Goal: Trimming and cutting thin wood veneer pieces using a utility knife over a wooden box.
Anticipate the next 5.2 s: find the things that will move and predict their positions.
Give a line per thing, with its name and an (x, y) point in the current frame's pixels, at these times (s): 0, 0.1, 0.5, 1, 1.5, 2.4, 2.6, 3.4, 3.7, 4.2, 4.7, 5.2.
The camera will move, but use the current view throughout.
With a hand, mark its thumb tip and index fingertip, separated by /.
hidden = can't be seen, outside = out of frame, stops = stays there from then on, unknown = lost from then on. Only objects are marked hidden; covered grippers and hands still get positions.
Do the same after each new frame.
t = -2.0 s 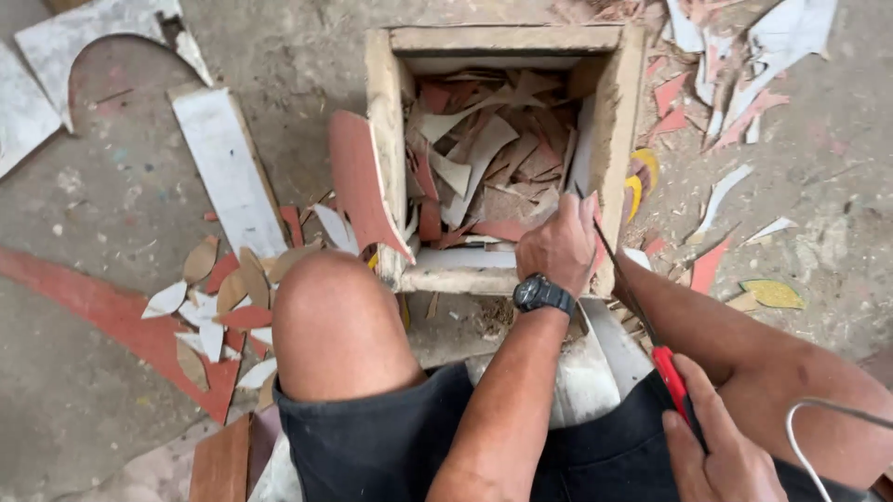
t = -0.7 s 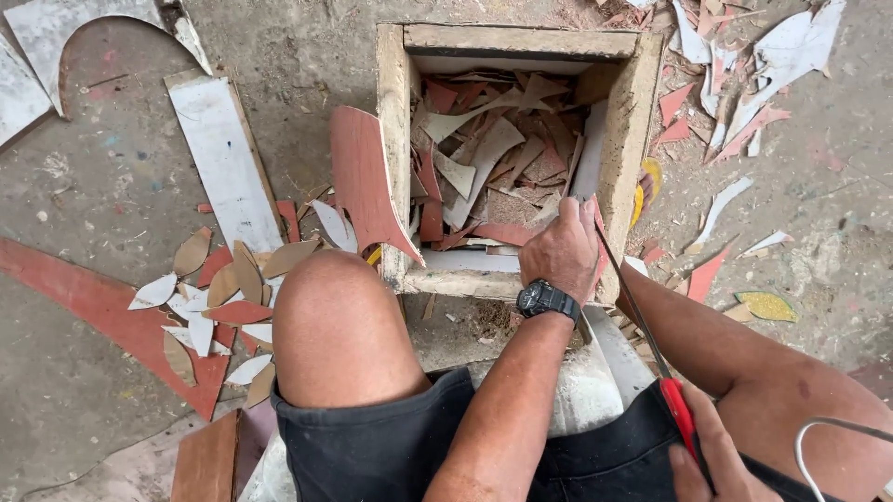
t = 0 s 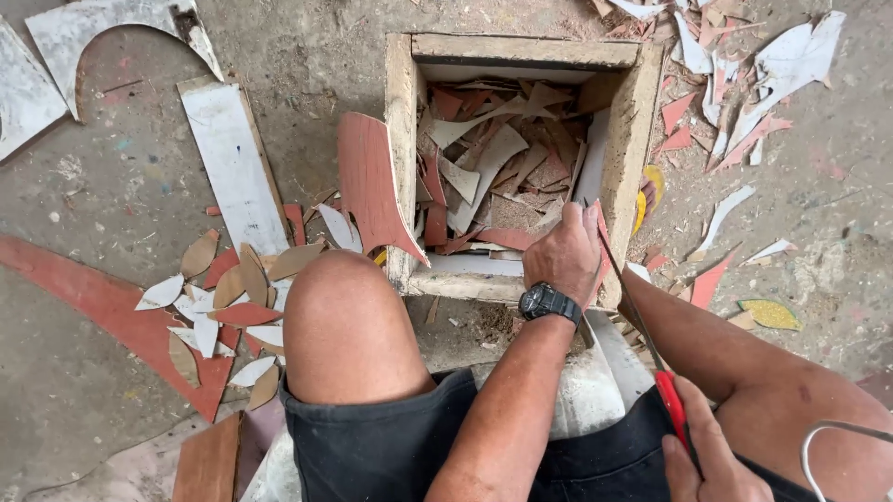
red-handled narrow saw knife: (654, 354) (646, 336) (613, 255) (611, 254) (611, 259) (645, 312) (605, 245) (626, 264) (664, 306) (664, 280) (642, 269) (670, 361)
small red veneer piece: (600, 252) (601, 256) (608, 264) (607, 262) (597, 272) (598, 262) (599, 261) (600, 271) (639, 300) (637, 261) (624, 252) (623, 244)
left hand: (592, 210)/(582, 226) (592, 214)/(581, 229) (605, 221)/(591, 236) (601, 221)/(587, 237) (587, 220)/(577, 228) (595, 216)/(579, 234) (595, 216)/(582, 240) (613, 264)/(591, 222) (662, 316)/(619, 253) (632, 250)/(615, 257) (641, 225)/(602, 202) (637, 227)/(595, 197)
right hand: (671, 438)/(678, 379) (657, 407)/(666, 346) (626, 324)/(635, 276) (628, 321)/(630, 270) (624, 321)/(629, 270) (660, 379)/(665, 324) (614, 306)/(623, 256) (631, 332)/(643, 281) (662, 406)/(698, 344) (654, 331)/(680, 289) (637, 307)/(652, 273) (672, 439)/(690, 385)

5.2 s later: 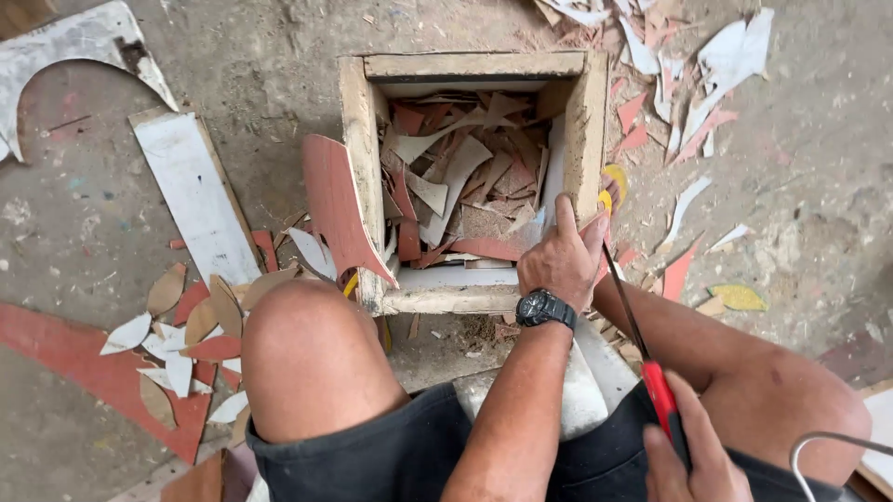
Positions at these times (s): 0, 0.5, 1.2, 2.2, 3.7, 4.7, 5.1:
red-handled narrow saw knife: (645, 351) (613, 262) (617, 273) (632, 329) (639, 335) (616, 266) (629, 315)
right hand: (652, 428)/(666, 374) (613, 306)/(628, 267) (613, 321)/(625, 279) (634, 392)/(641, 339) (642, 399)/(654, 348) (612, 304)/(624, 263) (631, 360)/(646, 308)

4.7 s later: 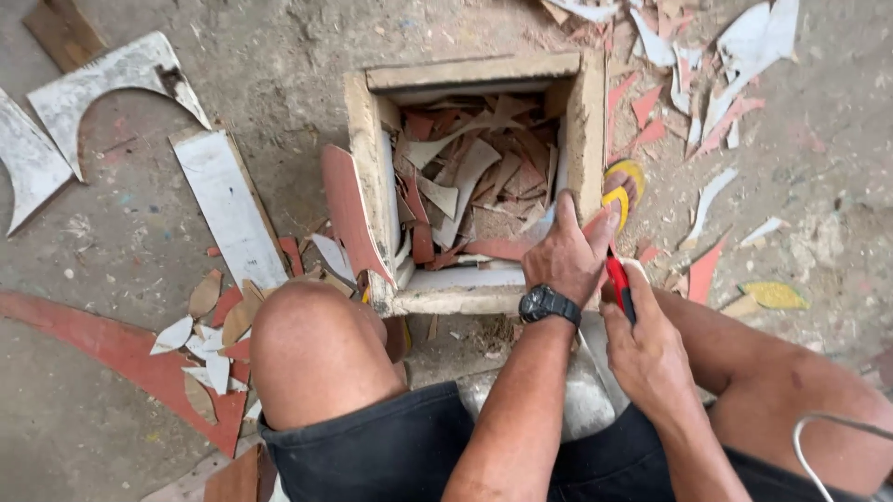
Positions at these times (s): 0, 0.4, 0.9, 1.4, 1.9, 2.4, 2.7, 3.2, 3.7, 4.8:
red-handled narrow saw knife: (613, 262) (628, 312) (607, 260) (607, 257) (641, 351) (606, 262) (633, 347) (609, 260) (603, 255) (613, 266)
right hand: (608, 300)/(623, 260) (630, 356)/(646, 304) (605, 300)/(621, 256) (603, 288)/(621, 248) (633, 387)/(645, 336) (606, 303)/(621, 261) (621, 369)/(636, 315) (606, 292)/(610, 259) (601, 289)/(619, 248) (613, 309)/(626, 268)

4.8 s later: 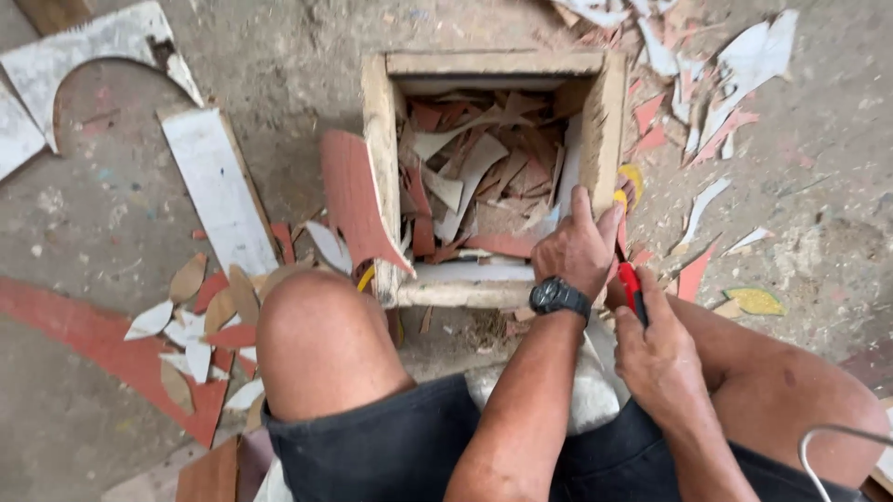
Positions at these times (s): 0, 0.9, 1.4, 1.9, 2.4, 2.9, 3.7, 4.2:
red-handled narrow saw knife: (625, 266) (621, 268) (628, 287) (621, 262) (619, 260) (638, 325) (622, 278) (622, 275)
right hand: (625, 309)/(637, 269) (619, 311)/(635, 266) (628, 339)/(641, 293) (619, 298)/(625, 260) (619, 294)/(631, 256) (641, 385)/(645, 336) (617, 325)/(634, 274) (620, 319)/(637, 274)

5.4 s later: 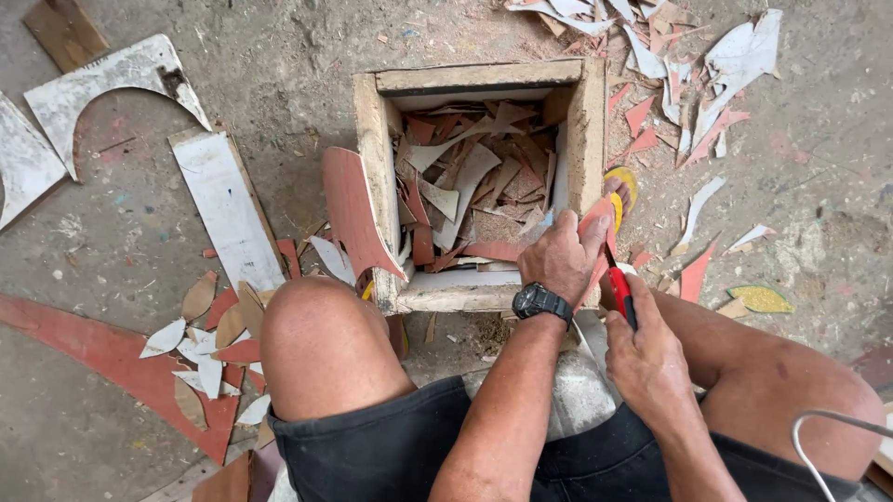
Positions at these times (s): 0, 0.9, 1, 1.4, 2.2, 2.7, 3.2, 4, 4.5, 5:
red-handled narrow saw knife: (614, 271) (616, 271) (622, 284) (632, 300) (631, 298) (670, 389) (621, 279) (630, 296) (633, 305) (639, 315)
right hand: (616, 313)/(631, 273) (619, 315)/(627, 279) (624, 336)/(627, 296) (634, 349)/(639, 309) (636, 350)/(628, 306) (677, 478)/(691, 417) (622, 333)/(630, 282) (634, 346)/(632, 299) (635, 363)/(649, 312) (643, 380)/(658, 320)

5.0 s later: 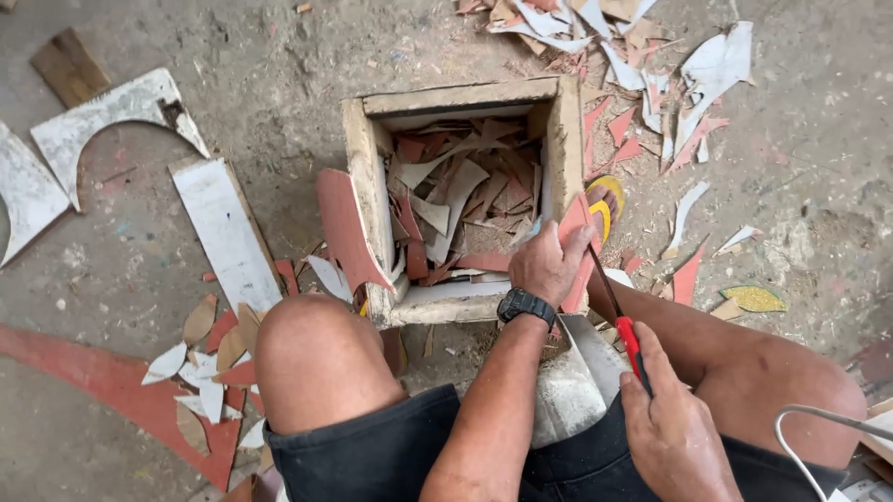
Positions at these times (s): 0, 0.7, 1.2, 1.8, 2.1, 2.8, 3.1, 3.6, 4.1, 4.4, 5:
red-handled narrow saw knife: (619, 315) (617, 313) (617, 319) (622, 340) (628, 354) (617, 325) (613, 314) (610, 306) (630, 370) (604, 302) (646, 375)
right hand: (626, 378)/(638, 319) (621, 371)/(631, 318) (622, 371)/(619, 322) (631, 399)/(635, 347) (642, 422)/(646, 364) unknown

